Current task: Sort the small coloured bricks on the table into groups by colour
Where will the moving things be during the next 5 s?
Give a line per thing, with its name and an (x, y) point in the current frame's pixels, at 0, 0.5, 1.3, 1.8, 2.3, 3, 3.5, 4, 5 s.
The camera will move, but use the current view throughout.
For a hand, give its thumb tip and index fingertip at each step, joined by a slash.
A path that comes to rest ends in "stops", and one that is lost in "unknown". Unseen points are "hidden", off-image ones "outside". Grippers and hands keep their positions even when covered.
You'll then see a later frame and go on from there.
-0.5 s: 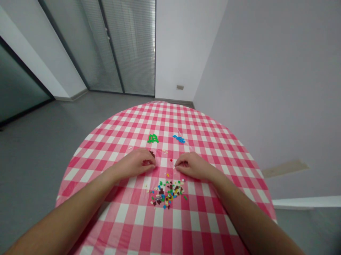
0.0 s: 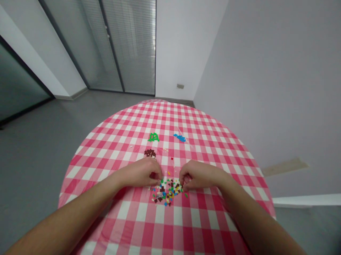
small dark red brick: (172, 159) (172, 159) (172, 159) (172, 159) hidden hidden hidden hidden (191, 145)
long brown brick: hidden hidden (160, 198) (161, 172) (162, 163) (145, 144) (143, 147) (145, 150) (150, 152)
left hand: (160, 181)/(160, 186) (159, 203)/(155, 200) (157, 197)/(155, 200) (157, 175)/(156, 177) (158, 164)/(159, 166) (144, 144)/(147, 144) (144, 147)/(144, 150) (145, 149)/(146, 152) (150, 155)/(154, 155)
right hand: (187, 187)/(182, 188) (178, 188)/(173, 189) (178, 187)/(175, 188) (174, 160)/(171, 159) (177, 167)/(169, 167) (181, 171)/(175, 172) (184, 168)/(175, 165) (181, 164)/(178, 166) (193, 146)/(190, 146)

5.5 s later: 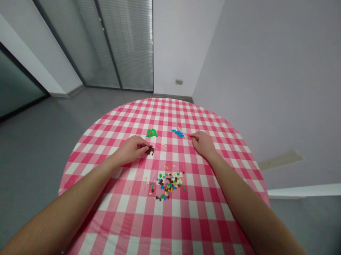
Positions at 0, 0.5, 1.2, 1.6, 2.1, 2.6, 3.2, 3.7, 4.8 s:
small pink brick: hidden hidden hidden hidden (172, 186) (189, 139) (190, 141) (190, 138) hidden
left hand: (148, 146)/(150, 149) (149, 147)/(152, 150) (149, 148)/(151, 151) (149, 147)/(151, 150) (150, 147)/(151, 151) (149, 147)/(150, 150) (149, 147)/(149, 149) (149, 147)/(149, 150) (151, 154)/(152, 157)
right hand: (194, 138)/(190, 136) (183, 157)/(180, 158) (178, 190)/(177, 190) (174, 189)/(175, 191) (178, 187)/(179, 191) (189, 138)/(188, 141) (193, 139)/(193, 141) (192, 138)/(191, 139) (185, 143)/(185, 145)

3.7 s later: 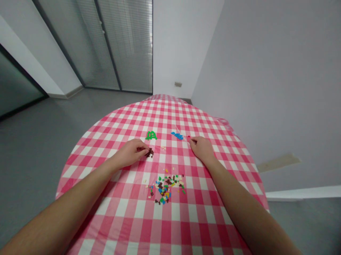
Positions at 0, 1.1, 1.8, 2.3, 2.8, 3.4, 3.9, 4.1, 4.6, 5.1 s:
tiny pink brick: hidden hidden (159, 180) (161, 168) (162, 161) (182, 143) (181, 143) (181, 142) hidden hidden
left hand: (148, 150)/(148, 153) (151, 157)/(151, 160) (159, 181)/(157, 188) (160, 168)/(160, 173) (162, 160)/(161, 165) (157, 156)/(159, 159) (156, 157)/(158, 161) (156, 158)/(159, 161) (154, 179)/(155, 182) (152, 187)/(153, 193)
right hand: (191, 140)/(190, 141) (184, 145)/(184, 147) (175, 157)/(173, 158) (172, 157)/(170, 158) (165, 164)/(161, 163) (182, 144)/(180, 145) (182, 144)/(180, 144) (181, 142)/(180, 143) (183, 145)/(181, 146) (186, 142)/(183, 141)

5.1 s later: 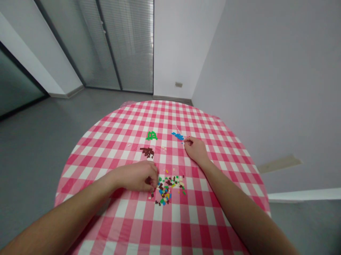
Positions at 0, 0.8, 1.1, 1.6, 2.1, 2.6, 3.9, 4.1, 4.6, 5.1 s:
small blue-grey brick: (153, 188) (161, 175) (161, 171) (161, 168) (161, 167) (160, 167) (160, 166) (160, 164) stops
left hand: (153, 188)/(153, 195) (158, 177)/(158, 182) (159, 171)/(162, 173) (159, 167)/(160, 169) (159, 167)/(159, 170) (159, 167)/(159, 170) (158, 166)/(159, 169) (157, 164)/(159, 165) (157, 162)/(159, 163) (156, 164)/(159, 166)
right hand: (186, 143)/(183, 142) (185, 144)/(181, 143) (185, 143)/(181, 142) (184, 143)/(181, 142) (183, 142)/(182, 141) (185, 145)/(182, 143) (184, 144)/(180, 142) (181, 146)/(177, 144) (163, 167)/(159, 169) (163, 165)/(162, 167)

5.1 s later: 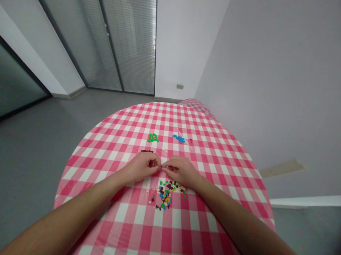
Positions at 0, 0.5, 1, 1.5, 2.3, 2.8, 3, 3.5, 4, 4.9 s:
small blue-grey brick: (161, 166) (171, 158) (184, 145) (183, 144) hidden hidden hidden hidden hidden hidden
small grey-pink brick: hidden hidden hidden hidden hidden hidden hidden (164, 188) (166, 177) (165, 162)
left hand: (157, 167)/(159, 169) (158, 164)/(162, 165) (159, 168)/(162, 170) (154, 179)/(158, 182) (157, 186)/(164, 195) (161, 190)/(164, 197) (164, 190)/(167, 195) (166, 191)/(165, 196) (164, 179)/(163, 183) (165, 162)/(163, 162)
right hand: (164, 168)/(162, 170) (174, 160)/(171, 160) (185, 146)/(183, 146) (185, 147)/(182, 145) (185, 147)/(183, 142) (185, 146)/(182, 143) (186, 146)/(182, 143) (185, 146)/(182, 143) (186, 146)/(183, 142) (168, 163)/(163, 163)

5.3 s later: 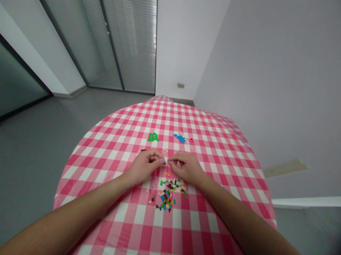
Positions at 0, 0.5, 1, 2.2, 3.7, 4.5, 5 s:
small grey-pink brick: (169, 161) (182, 144) (183, 144) hidden hidden hidden hidden
small green brick: (162, 183) (162, 183) (162, 183) (163, 179) (142, 142) hidden hidden
left hand: (164, 161)/(163, 161) (159, 157)/(158, 159) (162, 165)/(163, 166) (160, 180)/(163, 185) (140, 142)/(142, 145) (138, 142)/(139, 146) (138, 141)/(139, 144)
right hand: (172, 161)/(168, 161) (184, 146)/(183, 145) (184, 147)/(181, 145) (184, 146)/(181, 144) stops

